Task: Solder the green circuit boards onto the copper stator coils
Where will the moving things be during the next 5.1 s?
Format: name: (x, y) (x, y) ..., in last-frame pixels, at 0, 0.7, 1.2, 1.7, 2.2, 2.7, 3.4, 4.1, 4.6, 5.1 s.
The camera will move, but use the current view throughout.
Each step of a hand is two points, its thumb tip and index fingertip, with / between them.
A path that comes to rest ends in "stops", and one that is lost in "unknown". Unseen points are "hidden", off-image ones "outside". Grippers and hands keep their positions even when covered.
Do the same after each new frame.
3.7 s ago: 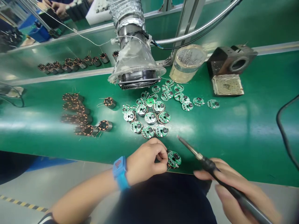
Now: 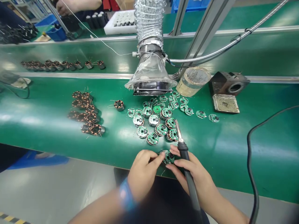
soldering iron: (185, 156) (193, 182) (190, 184) (198, 184) (182, 159) (183, 157) (195, 185) (193, 184) (183, 159) (186, 157)
left hand: (161, 159)/(167, 153) (159, 157)/(159, 160) (159, 157)/(159, 160) (160, 157)/(159, 160) (160, 164)/(162, 161) (158, 162)/(167, 154) (159, 160)/(160, 164) (159, 160)/(160, 163) (160, 159)/(161, 162) (165, 158)/(171, 153)
right hand: (173, 167)/(174, 163) (203, 203)/(196, 189) (200, 198)/(192, 193) (208, 200)/(199, 188) (173, 169)/(172, 163) (170, 166)/(173, 161) (204, 196)/(201, 192) (202, 196)/(200, 191) (173, 167)/(175, 162) (174, 168)/(177, 160)

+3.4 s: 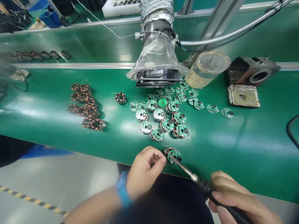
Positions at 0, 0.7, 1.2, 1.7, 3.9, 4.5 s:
soldering iron: (206, 189) (203, 187) (192, 158) (195, 157) (209, 167) (209, 161)
copper stator coil: (171, 155) (171, 155) (171, 156) (175, 158) stops
round green circuit board: (174, 156) (175, 156) (174, 156) (178, 156) (179, 158) (188, 161)
left hand: (164, 158)/(165, 162) (164, 158)/(165, 161) (165, 157)/(166, 160) (171, 157)/(177, 152) (170, 158)/(175, 157) (175, 166)/(180, 157)
right hand: (217, 201)/(215, 198) (213, 200)/(212, 195) (180, 166)/(182, 162) (181, 166)/(185, 160) (202, 181)/(198, 177) (190, 168)/(201, 175)

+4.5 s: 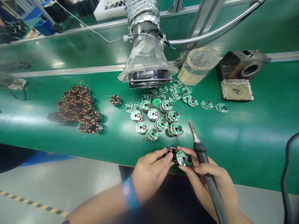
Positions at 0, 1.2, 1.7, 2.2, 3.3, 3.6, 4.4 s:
soldering iron: (203, 157) (227, 132) (239, 111) (230, 128) (204, 184) (199, 188) (206, 176)
copper stator coil: (173, 155) (164, 134) stops
round green circuit board: (184, 159) (165, 133) stops
copper stator coil: (116, 101) (114, 103) (174, 161) (170, 161) (168, 157) stops
round green circuit board: (221, 108) (221, 108) (222, 111) (173, 159) stops
left hand: (171, 164)/(175, 155) (114, 110)/(113, 109) (176, 177)/(174, 163) (165, 166)/(171, 167) (160, 157)/(163, 160) stops
right hand: (185, 165)/(194, 172) (197, 134)/(207, 131) (220, 117)/(224, 110) unknown

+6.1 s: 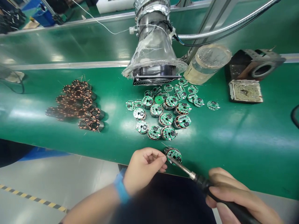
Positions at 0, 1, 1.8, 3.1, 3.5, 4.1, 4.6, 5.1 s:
soldering iron: (205, 185) hidden (199, 158) (210, 190) (214, 169) (213, 158) (195, 158) (241, 121)
copper stator coil: (171, 155) (171, 155) (177, 158) (177, 154) (178, 155) (179, 153) (177, 154) (180, 138)
round green circuit board: (174, 156) (174, 157) (180, 158) (181, 155) (181, 156) (191, 158) (180, 155) (182, 137)
left hand: (167, 157)/(166, 161) (168, 156)/(166, 160) (170, 155)/(178, 152) (169, 156)/(174, 155) (169, 157)/(175, 155) (177, 161)/(182, 155) (164, 165)/(171, 151) (102, 135)/(99, 132)

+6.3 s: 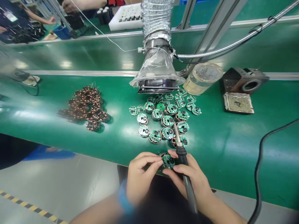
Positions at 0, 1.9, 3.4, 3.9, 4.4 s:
soldering iron: (183, 161) (195, 188) (195, 185) (197, 187) (199, 188)
right hand: (169, 169)/(172, 168) (202, 200)/(195, 192) (202, 199)/(196, 190) unknown

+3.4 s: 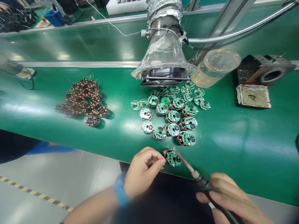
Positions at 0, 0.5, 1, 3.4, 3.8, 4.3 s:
soldering iron: (206, 187) (208, 189) (210, 191) hidden (197, 160) (207, 165)
copper stator coil: (170, 157) (171, 157) (170, 156) (176, 159) (177, 160) (178, 158)
round green circuit board: (173, 158) (174, 158) (174, 158) (180, 160) (184, 162) (188, 165)
left hand: (164, 160)/(165, 163) (163, 159)/(165, 164) (163, 159)/(164, 163) (171, 160)/(175, 159) (176, 172)/(177, 155) (178, 162)/(184, 165)

